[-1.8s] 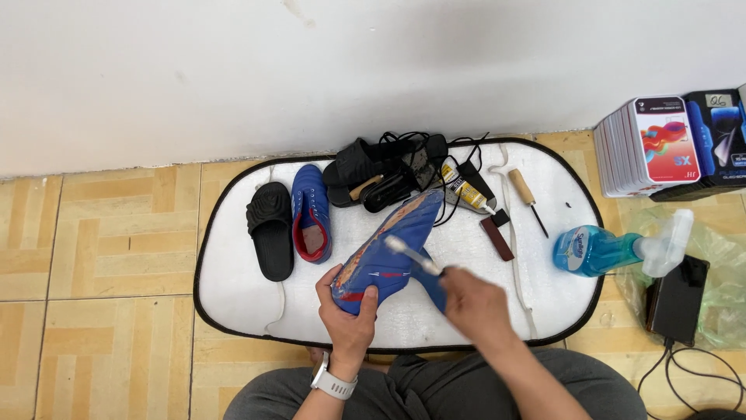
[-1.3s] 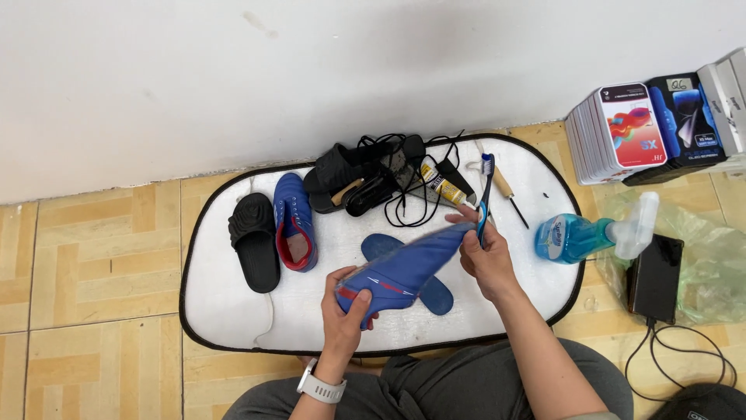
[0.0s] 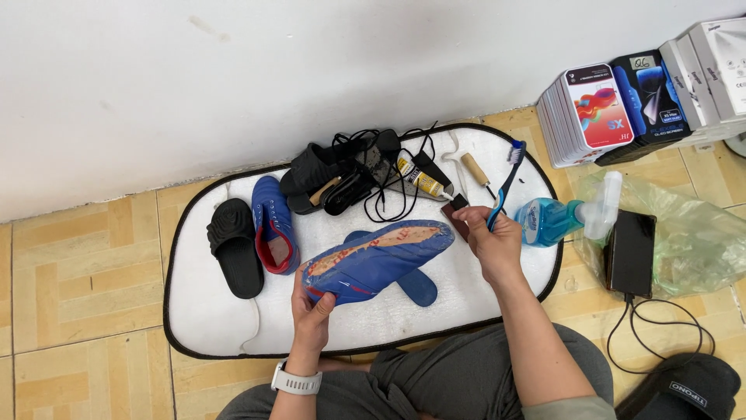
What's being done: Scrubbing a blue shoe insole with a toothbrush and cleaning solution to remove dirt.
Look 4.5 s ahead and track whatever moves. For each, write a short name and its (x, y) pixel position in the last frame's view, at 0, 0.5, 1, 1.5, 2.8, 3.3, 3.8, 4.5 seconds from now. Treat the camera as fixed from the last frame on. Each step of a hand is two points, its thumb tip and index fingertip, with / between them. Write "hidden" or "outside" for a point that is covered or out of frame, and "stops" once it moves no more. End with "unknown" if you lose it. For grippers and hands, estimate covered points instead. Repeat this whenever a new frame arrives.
blue shoe with exposed tan underside: (375, 260) (371, 262) (368, 265) (368, 264) (368, 266) (392, 257) (404, 290) (395, 289)
blue and white toothbrush: (504, 192) (482, 210) (466, 219) (452, 218) (443, 226) (464, 198) (473, 201) (463, 201)
left hand: (330, 296)/(320, 262) (321, 286)/(320, 261) (324, 292)/(316, 263) (326, 291)/(315, 264) (330, 299)/(312, 268) (363, 310)/(337, 268) (367, 290)/(387, 289) (362, 284)/(372, 295)
right hand: (470, 210)/(463, 218) (451, 238)/(449, 231) (447, 245)/(446, 240) (447, 236)/(449, 244) (454, 244)/(455, 238) (444, 223)/(433, 211) (449, 215)/(440, 231) (437, 226)/(424, 226)

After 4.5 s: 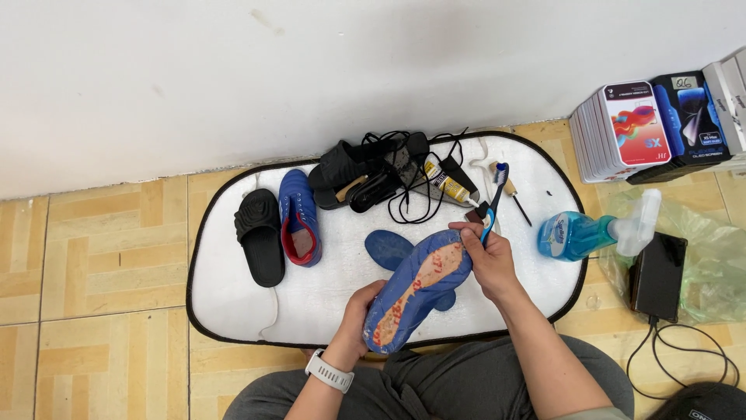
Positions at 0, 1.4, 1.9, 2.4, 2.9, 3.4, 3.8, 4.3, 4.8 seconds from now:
blue shoe with exposed tan underside: (417, 289) (418, 288) (418, 289) (418, 289) (418, 290) (412, 284) (379, 263) (385, 267) (381, 262)
blue and white toothbrush: (493, 208) (484, 206) (483, 206) (481, 206) (480, 207) (482, 204) (438, 234) (423, 259) (411, 268)
left hand: (386, 282)/(394, 293) (384, 283)/(399, 291) (384, 284)/(398, 291) (384, 283)/(398, 291) (384, 285)/(399, 291) (378, 280)/(393, 286) (345, 270)/(364, 266) (350, 273)/(368, 276) (346, 272)/(364, 269)
right hand: (465, 230)/(451, 229) (461, 232)/(450, 228) (462, 232)/(450, 229) (460, 233)/(449, 229) (461, 233)/(449, 230) (473, 222)/(460, 219) (453, 248)/(450, 244) (440, 268)/(435, 266) (431, 276)/(422, 272)

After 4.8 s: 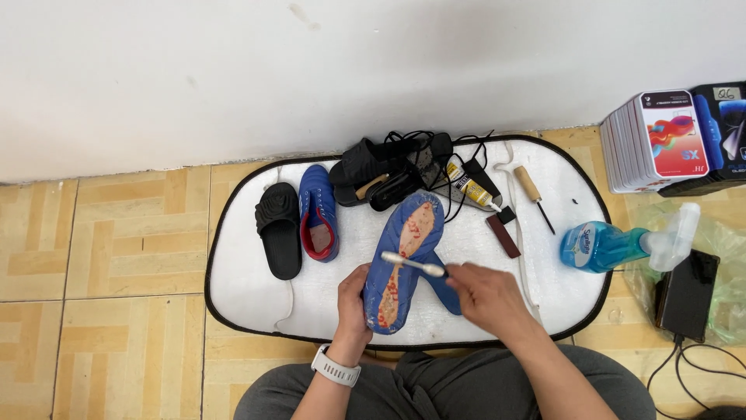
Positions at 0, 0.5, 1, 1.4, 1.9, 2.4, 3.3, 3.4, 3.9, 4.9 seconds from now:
blue shoe with exposed tan underside: (401, 261) (393, 259) (393, 258) (394, 258) (397, 259) (416, 273) (417, 277) (417, 277) (423, 284) (422, 284)
blue and white toothbrush: (432, 270) (428, 304) (435, 289) (431, 292) (452, 253) (449, 263) (427, 263) (428, 263) (468, 227) (434, 274)
left hand: (365, 269)/(384, 268) (362, 264)/(380, 268) (363, 262)/(383, 269) (363, 261)/(381, 268) (365, 263)/(379, 275) (379, 271)/(395, 269) (396, 284)/(394, 271) (397, 283)/(395, 272) (398, 280)/(401, 277) (392, 278)/(402, 293)
right hand: (453, 279)/(443, 274) (446, 300)/(440, 308) (453, 296)/(451, 306) (450, 297)/(441, 301) (465, 264)/(461, 260) (440, 272)/(438, 262) (436, 273)/(433, 275) (436, 273)/(434, 275) (472, 246)/(487, 268) (441, 276)/(431, 269)

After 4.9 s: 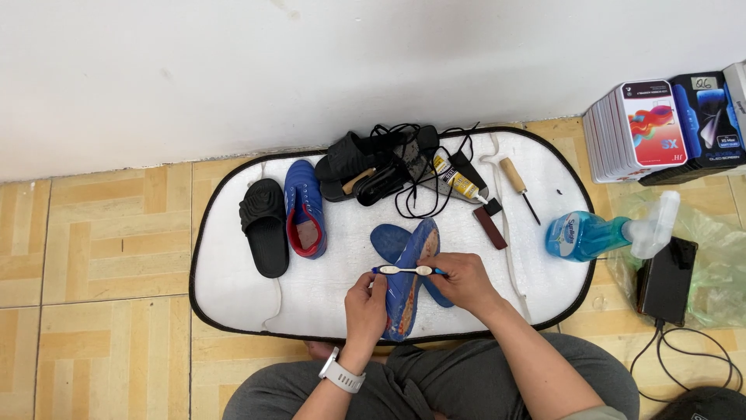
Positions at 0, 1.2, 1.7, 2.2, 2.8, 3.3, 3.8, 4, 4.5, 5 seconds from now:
blue shoe with exposed tan underside: (410, 280) (405, 270) (403, 268) (402, 268) (404, 268) (404, 268) (395, 263) (385, 260) (386, 258) (397, 263)
blue and white toothbrush: (422, 270) (457, 219) (446, 222) (443, 222) (444, 224) (445, 225) (450, 226) (434, 251) (433, 255) (442, 233)
left hand: (380, 274)/(390, 289) (373, 271)/(388, 271) (370, 269)/(385, 270) (370, 270)/(385, 270) (370, 270)/(385, 272) (370, 271)/(386, 270) (362, 271)/(378, 265) (355, 269)/(370, 272) (356, 269)/(369, 276) (363, 271)/(382, 271)
right hand: (429, 271)/(419, 264) (454, 233)/(471, 256) (460, 228)/(452, 248) (458, 231)/(450, 246) (454, 230)/(471, 257) (450, 232)/(469, 259) (462, 239)/(456, 228) (450, 259)/(436, 257) (448, 265)/(436, 256) (455, 247)/(449, 237)

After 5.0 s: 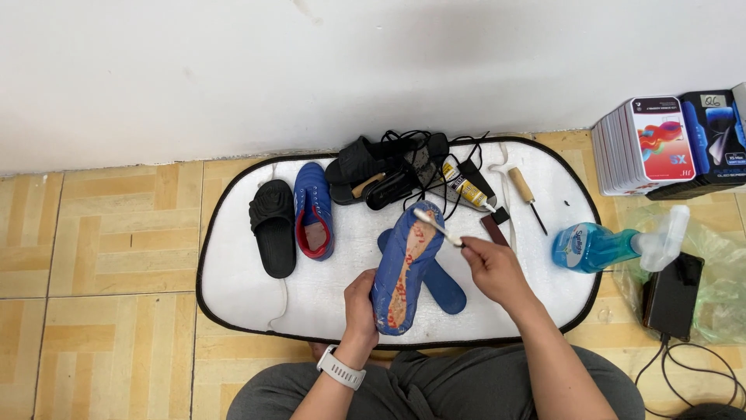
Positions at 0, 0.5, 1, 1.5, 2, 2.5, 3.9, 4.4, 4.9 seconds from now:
blue shoe with exposed tan underside: (407, 266) (407, 266) (398, 260) (397, 261) (399, 262) (398, 262) (403, 264) (400, 262) (391, 260)
blue and white toothbrush: (452, 238) (437, 270) (445, 263) (452, 250) (458, 230) (457, 238) (434, 281) (433, 265) (436, 295)
left hand: (373, 272)/(391, 273) (374, 271)/(389, 275) (367, 269)/(382, 268) (366, 269)/(382, 274) (369, 270)/(384, 276) (369, 270)/(383, 277) (371, 270)/(385, 270) (369, 270)/(384, 275) (362, 270)/(371, 282)
right hand: (465, 252)/(458, 242) (453, 278)/(437, 277) (460, 273)/(446, 267) (467, 260)/(454, 255) (473, 244)/(466, 237) (470, 250)/(460, 244) (448, 289)/(434, 288) (450, 276)/(438, 263) (450, 300)/(437, 305)

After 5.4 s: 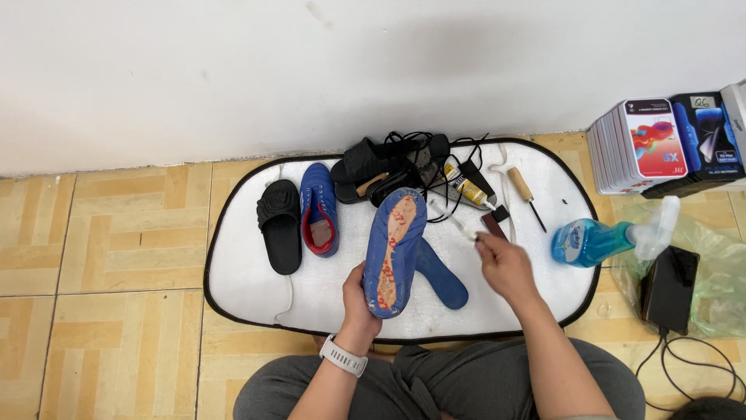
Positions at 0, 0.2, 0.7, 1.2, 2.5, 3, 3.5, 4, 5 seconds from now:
blue shoe with exposed tan underside: (393, 251) (394, 253) (396, 266) (400, 279) (414, 276) (414, 278) (412, 277) (405, 273) (405, 274)
blue and white toothbrush: (469, 231) (457, 261) (458, 253) (450, 306) (481, 228) (479, 230) (458, 245) (446, 277) (450, 258)
left hand: (366, 258)/(383, 265) (366, 262)/(383, 267) (365, 272)/(382, 277) (366, 284)/(377, 294) (380, 280)/(396, 277) (381, 281)/(399, 279) (381, 282)/(398, 280) (374, 281)/(384, 293) (376, 280)/(385, 294)
right hand: (479, 248)/(472, 240) (468, 271)/(458, 263) (473, 269)/(463, 260) (468, 309)/(450, 313) (488, 244)/(488, 237) (486, 245)/(487, 237) (469, 257)/(465, 248) (459, 285)/(443, 283) (463, 268)/(450, 265)

